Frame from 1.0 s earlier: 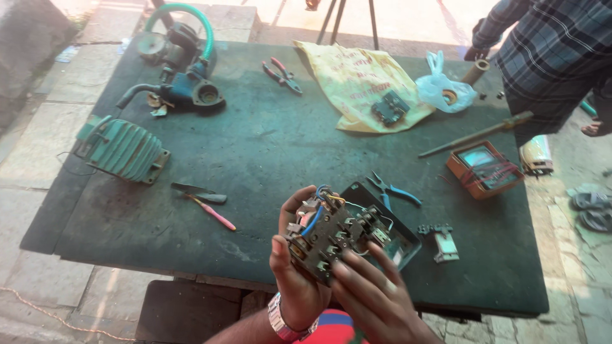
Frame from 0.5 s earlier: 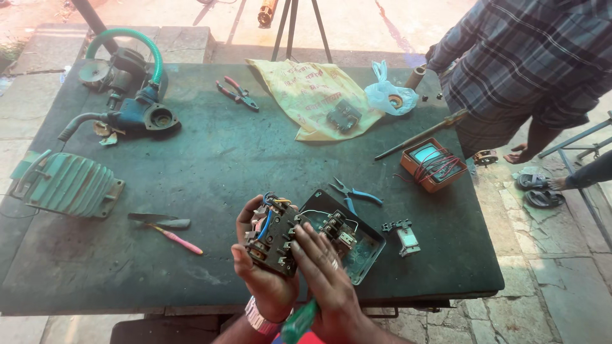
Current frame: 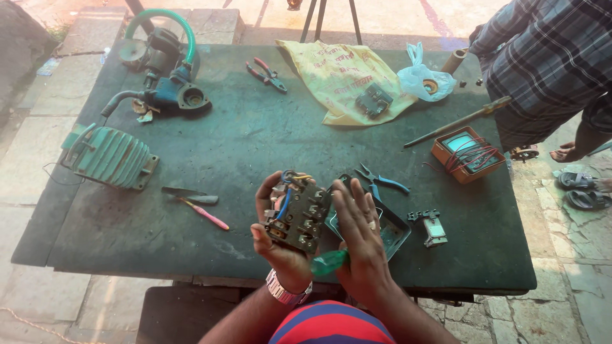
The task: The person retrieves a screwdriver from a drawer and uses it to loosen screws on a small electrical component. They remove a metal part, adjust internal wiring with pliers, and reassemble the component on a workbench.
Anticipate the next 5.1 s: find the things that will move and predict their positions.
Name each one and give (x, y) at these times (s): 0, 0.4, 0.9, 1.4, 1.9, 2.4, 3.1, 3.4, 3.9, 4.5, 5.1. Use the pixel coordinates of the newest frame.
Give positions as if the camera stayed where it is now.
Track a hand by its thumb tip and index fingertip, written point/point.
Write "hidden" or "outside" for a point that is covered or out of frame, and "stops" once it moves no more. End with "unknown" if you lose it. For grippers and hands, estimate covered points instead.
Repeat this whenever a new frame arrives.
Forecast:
black electrical contactor with blue and yellow wires: (298, 214) (294, 215) (298, 207) (312, 206) (314, 203) (324, 210) (372, 262) (359, 240) (355, 236) (363, 244) (352, 232)
green-handled screwdriver: (339, 258) (346, 264) (342, 291) (328, 266) (330, 265) (370, 273) (522, 277) (487, 328) (457, 331) (459, 274) (433, 322)
left hand: (248, 227)/(273, 176) (236, 214)/(277, 176) (248, 197)/(290, 172) (258, 195)/(330, 182) (261, 195)/(325, 180) (272, 197)/(336, 183) (296, 231)/(364, 202) (307, 234)/(359, 192) (320, 244)/(356, 197) (333, 260)/(368, 214) (312, 229)/(350, 194)
right hand: (339, 241)/(340, 197) (343, 242)/(339, 207) (324, 262)/(321, 236) (339, 226)/(314, 222) (342, 229)/(315, 225) (380, 225)/(356, 213) (524, 273)/(510, 261) (468, 321)/(473, 306) (391, 296)/(404, 281) (395, 266)/(398, 263) (375, 284)/(389, 277)

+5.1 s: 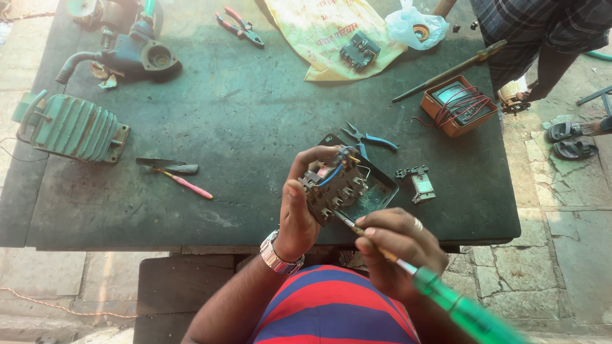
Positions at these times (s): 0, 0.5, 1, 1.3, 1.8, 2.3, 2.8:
black electrical contactor with blue and yellow wires: (333, 188) (352, 191) (413, 195) (438, 215) (457, 249) (477, 225) (522, 231)
green-handled screwdriver: (416, 273) (402, 282) (472, 285) (496, 289) outside (500, 273) (531, 271)
left hand: (288, 187)/(331, 149) (312, 206)/(344, 161) (375, 182)/(407, 155) (404, 188)/(438, 175) (419, 214)/(457, 207) (445, 206)/(467, 184) (501, 213)/(514, 192)
right hand: (357, 240)/(372, 232) (353, 239)/(374, 238) (435, 251)/(438, 252) (463, 263)/(460, 266) (488, 321)/(500, 322) (490, 246)/(495, 243) (514, 259)/(512, 259)

